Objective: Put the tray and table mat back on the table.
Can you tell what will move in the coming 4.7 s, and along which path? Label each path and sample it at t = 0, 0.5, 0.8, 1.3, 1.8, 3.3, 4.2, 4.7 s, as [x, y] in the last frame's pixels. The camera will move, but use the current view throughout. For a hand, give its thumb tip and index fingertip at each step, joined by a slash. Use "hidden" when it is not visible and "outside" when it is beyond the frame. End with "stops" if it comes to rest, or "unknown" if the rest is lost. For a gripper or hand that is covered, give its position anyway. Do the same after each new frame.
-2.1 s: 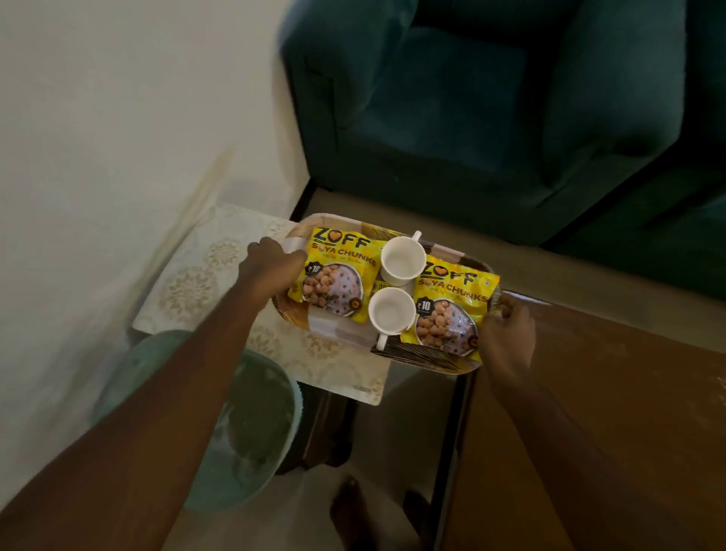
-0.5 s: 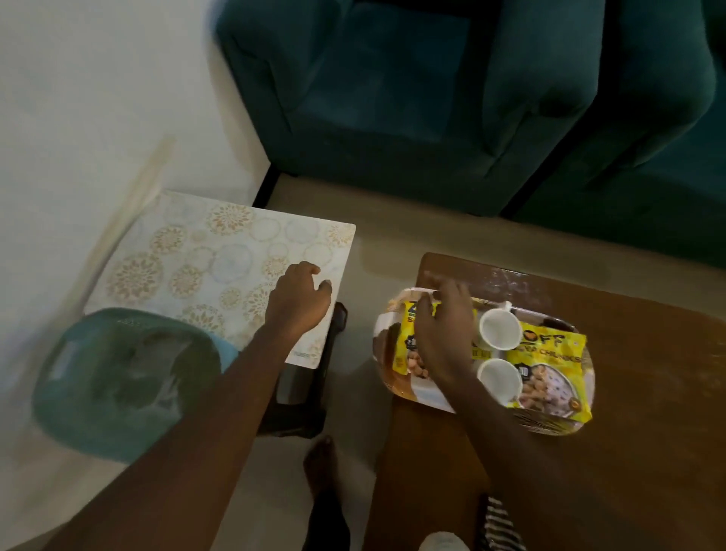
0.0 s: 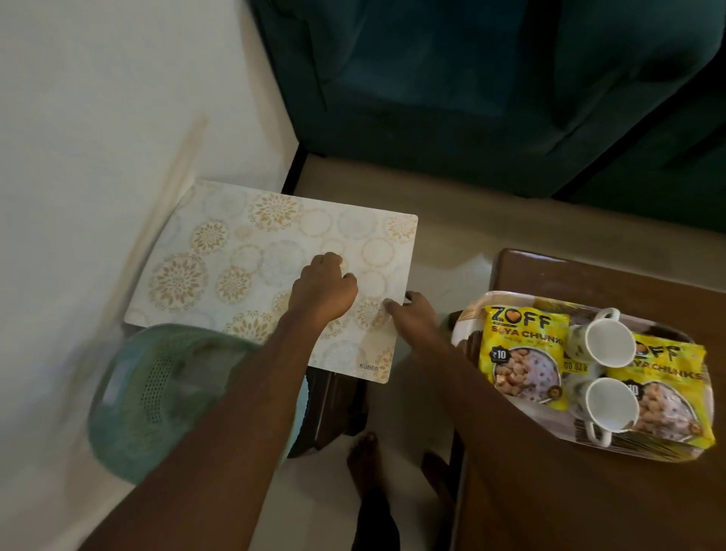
white floral table mat: [278, 273] [317, 251] [393, 237] [577, 308] outside outside outside outside
left hand: [348, 271]/[338, 255] [347, 270]/[336, 250] [375, 268]/[361, 245] [476, 362]/[439, 322] [656, 511]/[564, 430] outside outside outside
right hand: [390, 298]/[400, 294] [428, 278]/[434, 262] [532, 284]/[536, 270] outside outside outside outside outside

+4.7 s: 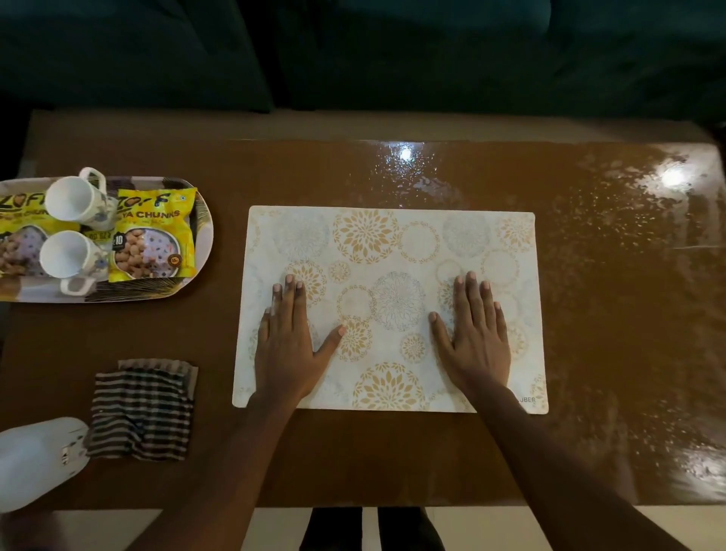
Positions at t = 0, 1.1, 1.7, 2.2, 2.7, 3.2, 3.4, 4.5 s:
serving tray with two cups and yellow packets: [88, 239] [88, 239] [88, 239] [88, 239] [88, 239] [116, 240] [153, 241] [402, 313]
left hand: [342, 329]/[297, 283] [341, 332]/[296, 286] [341, 335]/[296, 287] [267, 313]/[237, 284] [164, 299]/[151, 282] [150, 302]/[142, 284] [155, 303]/[150, 286] [280, 293]/[276, 270]
right hand: [436, 316]/[465, 278] [435, 318]/[464, 280] [434, 318]/[464, 279] [352, 298]/[360, 268] [210, 240]/[220, 229] [233, 225]/[230, 235] [270, 228]/[264, 234] [520, 304]/[503, 307]

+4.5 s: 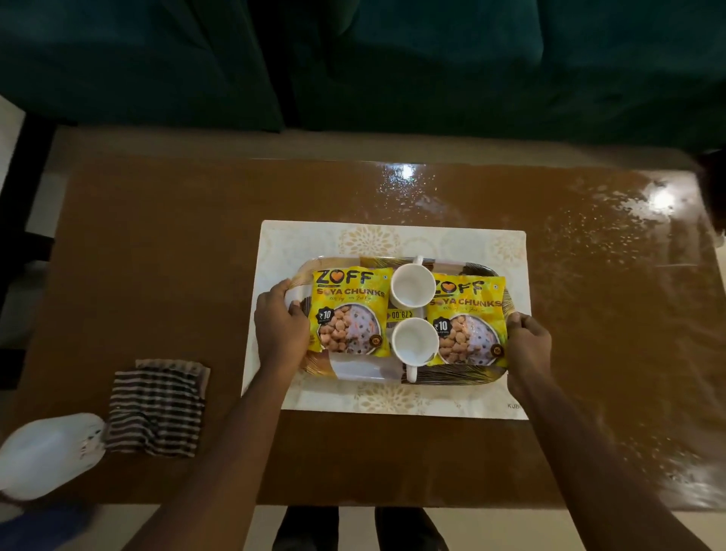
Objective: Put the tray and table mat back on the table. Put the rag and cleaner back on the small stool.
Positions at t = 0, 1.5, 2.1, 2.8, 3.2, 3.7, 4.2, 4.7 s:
spray bottle with blue and pink nozzle: [40, 457] [40, 457] [40, 457] [40, 457] [40, 457] [40, 457] [35, 455] [23, 458]
dark checked rag: [158, 408] [158, 408] [158, 408] [158, 408] [158, 408] [158, 408] [163, 400] [167, 419]
left hand: [290, 300]/[286, 279] [287, 309]/[274, 287] [243, 339]/[235, 309] [35, 490]/[43, 423] outside outside [8, 492]/outside outside
right hand: [513, 315]/[497, 317] [509, 306]/[512, 293] [383, 307]/[381, 290] [205, 442]/[209, 407] outside/[40, 516] [61, 507]/[83, 450] [107, 450]/[111, 388] [136, 467]/[110, 420]

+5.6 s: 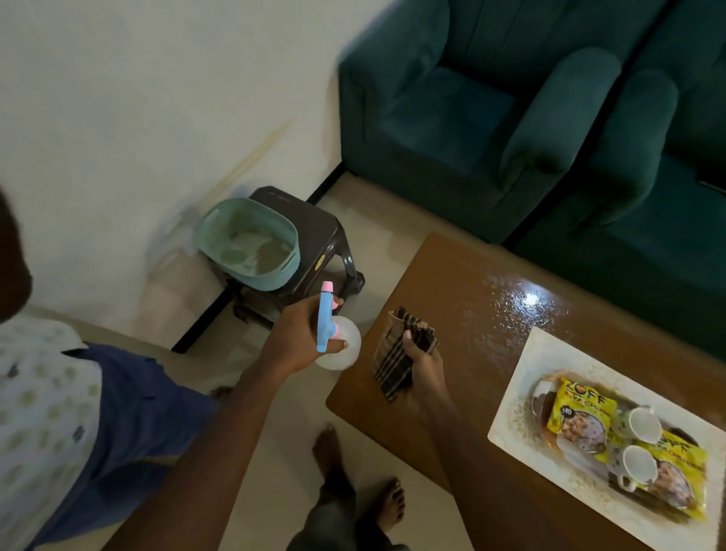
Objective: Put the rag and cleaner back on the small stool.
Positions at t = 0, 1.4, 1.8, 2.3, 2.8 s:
spray bottle with blue and pink nozzle: [334, 335] [220, 201] [218, 214] [221, 228] [224, 224]
dark checked rag: [402, 352] [275, 206] [259, 221] [272, 253] [265, 258]
left hand: [347, 343]/[332, 306] [227, 201]/[213, 183] [229, 211]/[216, 205] [228, 231]/[220, 216] [230, 229]/[223, 216]
right hand: [403, 336]/[407, 334] [270, 208]/[268, 204] [259, 224]/[256, 221] [252, 265]/[259, 240] [258, 261]/[263, 252]

